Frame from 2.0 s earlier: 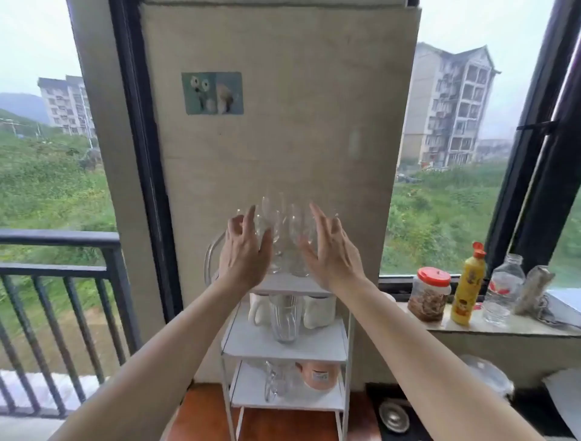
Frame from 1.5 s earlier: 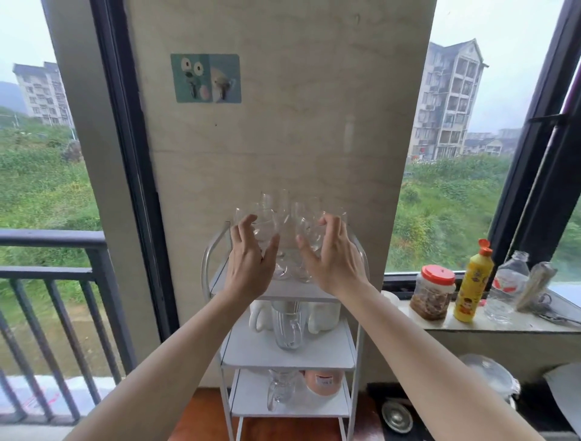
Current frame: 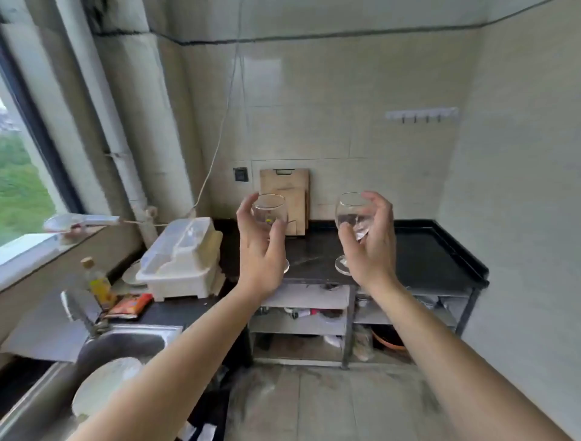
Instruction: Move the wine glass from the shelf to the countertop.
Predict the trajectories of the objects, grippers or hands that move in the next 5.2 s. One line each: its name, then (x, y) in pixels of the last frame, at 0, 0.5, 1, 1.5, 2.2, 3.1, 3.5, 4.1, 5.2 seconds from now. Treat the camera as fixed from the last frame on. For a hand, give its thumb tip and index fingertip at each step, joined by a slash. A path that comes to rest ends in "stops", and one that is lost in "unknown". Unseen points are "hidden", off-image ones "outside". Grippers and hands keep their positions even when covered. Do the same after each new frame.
small clear wine glass: (271, 225) (363, 201) (394, 173) (411, 180) (397, 208) (419, 212) (420, 202) hidden hidden
small clear wine glass: (352, 225) (420, 205) (435, 178) (442, 181) (415, 211) (430, 214) (430, 203) hidden hidden
left hand: (278, 222)/(261, 196) (365, 202)/(355, 185) (399, 172)/(390, 161) (414, 183)/(406, 176) (400, 212)/(391, 207) (421, 216)/(416, 210) (410, 195)/(404, 191) (336, 166)/(326, 157) (52, 365)/outside
right hand: (343, 225)/(359, 197) (413, 204)/(427, 186) (428, 177)/(444, 164) (436, 180)/(445, 174) (410, 213)/(415, 209) (427, 216)/(435, 212) (432, 198)/(437, 193) (355, 160)/(353, 149) (94, 293)/(58, 260)

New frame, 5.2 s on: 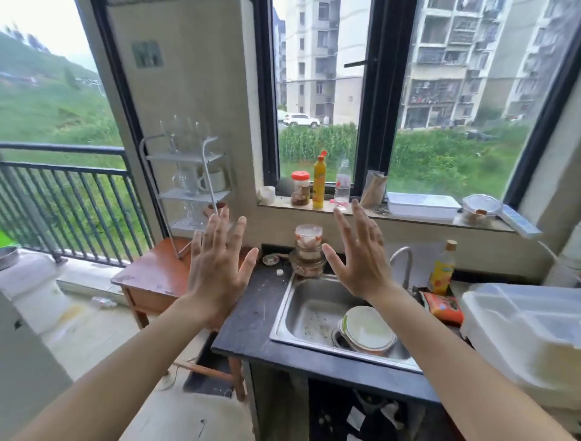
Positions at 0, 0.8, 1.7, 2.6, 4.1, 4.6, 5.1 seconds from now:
small clear wine glass: hidden hidden (166, 128) (140, 131) outside hidden hidden
small clear wine glass: hidden hidden (200, 133) (173, 134) hidden hidden hidden
left hand: (253, 251)/(240, 219) (150, 169)/(133, 152) (173, 133)/(161, 115) (146, 129)/(134, 120) outside unknown
right hand: (325, 247)/(337, 210) (196, 172)/(203, 150) (193, 130)/(205, 117) (164, 132)/(178, 118) unknown

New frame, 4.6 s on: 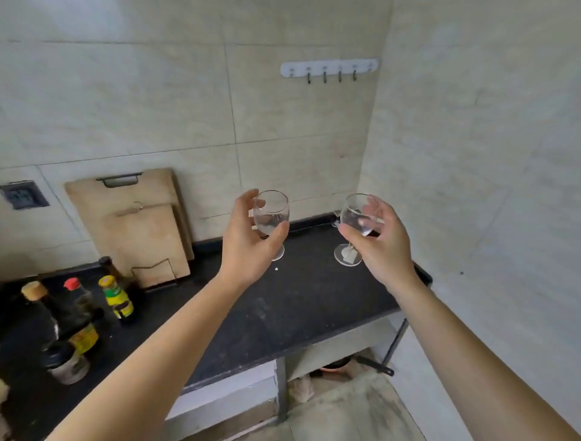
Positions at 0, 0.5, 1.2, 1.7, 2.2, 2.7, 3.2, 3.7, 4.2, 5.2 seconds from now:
small clear wine glass: (271, 219) (312, 175) (314, 195) (312, 208) (312, 212) (314, 203) hidden hidden hidden hidden
small clear wine glass: (356, 223) (360, 182) (339, 197) (327, 214) (325, 213) (325, 213) (325, 213) hidden hidden hidden
left hand: (288, 222)/(261, 191) (318, 179)/(304, 162) (318, 200)/(307, 192) (316, 214)/(306, 206) (315, 218)/(305, 209) (304, 192)/(298, 185) (243, 171)/(229, 163) outside unknown
right hand: (340, 224)/(362, 197) (352, 181)/(367, 166) (333, 196)/(341, 188) (324, 216)/(330, 205) (325, 218)/(331, 203) (329, 193)/(332, 186) (269, 162)/(264, 154) (73, 283)/(28, 257) unknown

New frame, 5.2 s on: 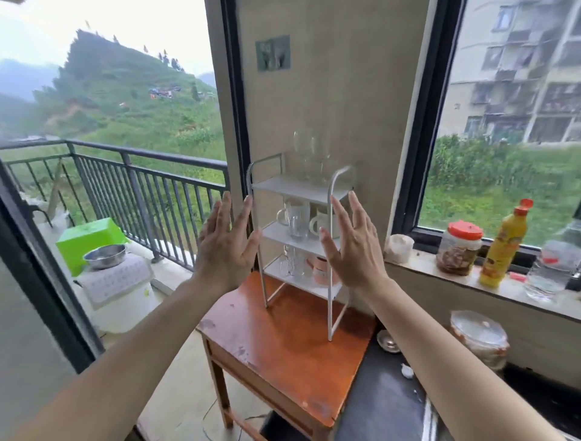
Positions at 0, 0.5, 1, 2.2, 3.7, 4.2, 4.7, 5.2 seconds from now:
large clear wine glass: (304, 151) (304, 151) (304, 151) (283, 164) hidden hidden hidden hidden
large clear wine glass: (320, 158) (320, 158) (320, 158) (339, 181) hidden hidden hidden hidden
left hand: (257, 229)/(246, 196) (255, 165)/(252, 148) (298, 147)/(294, 127) (279, 153)/(272, 143) unknown
right hand: (322, 228)/(335, 197) (291, 174)/(305, 147) (312, 154)/(330, 132) (320, 176)/(353, 136) unknown

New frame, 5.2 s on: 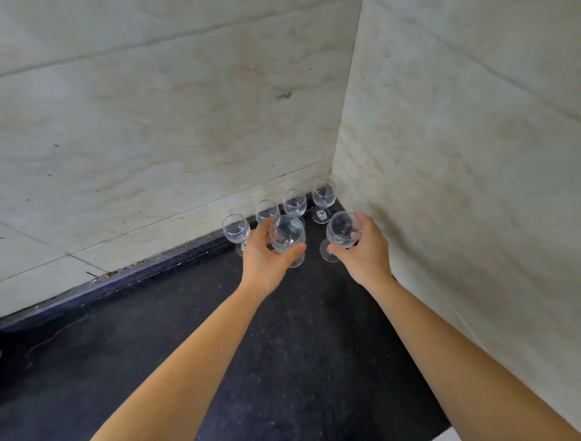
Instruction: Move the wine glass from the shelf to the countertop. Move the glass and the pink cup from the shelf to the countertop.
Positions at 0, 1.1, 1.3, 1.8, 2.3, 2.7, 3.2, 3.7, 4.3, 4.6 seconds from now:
large clear wine glass: (288, 237) (304, 224) stops
large clear wine glass: (342, 233) (332, 220) stops
left hand: (304, 246)/(278, 218) (316, 235)/(285, 205) (289, 245)/(260, 222) unknown
right hand: (327, 246)/(345, 218) (348, 239)/(363, 211) (346, 236)/(359, 207) outside/(46, 414) unknown

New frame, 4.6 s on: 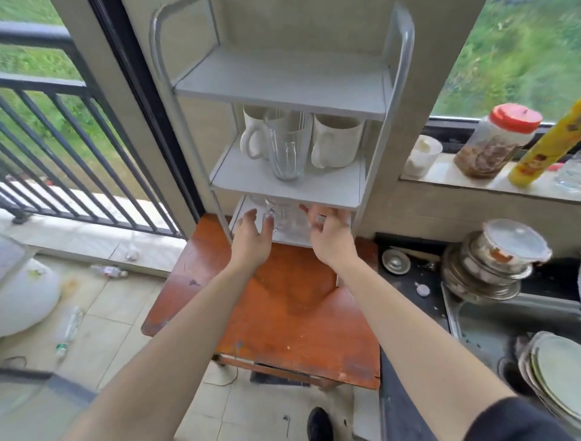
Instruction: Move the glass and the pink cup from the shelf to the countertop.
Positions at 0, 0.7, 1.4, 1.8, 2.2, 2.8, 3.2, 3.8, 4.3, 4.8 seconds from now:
patterned glass mug: (277, 216) (240, 232) (233, 239) (239, 235) (228, 241) (369, 311) outside hidden hidden hidden
pink cup: (327, 216) (314, 219) (312, 222) (310, 222) (304, 241) (462, 387) outside hidden hidden hidden
left hand: (270, 215)/(256, 212) (235, 242)/(242, 251) (224, 247)/(232, 257) (233, 243)/(236, 257) (221, 252)/(226, 269) (365, 332)/(368, 347) outside unknown
right hand: (318, 225)/(314, 215) (303, 224)/(308, 220) (298, 236)/(310, 235) (295, 237)/(315, 228) (315, 251)/(311, 243) (460, 394)/(473, 400) outside unknown

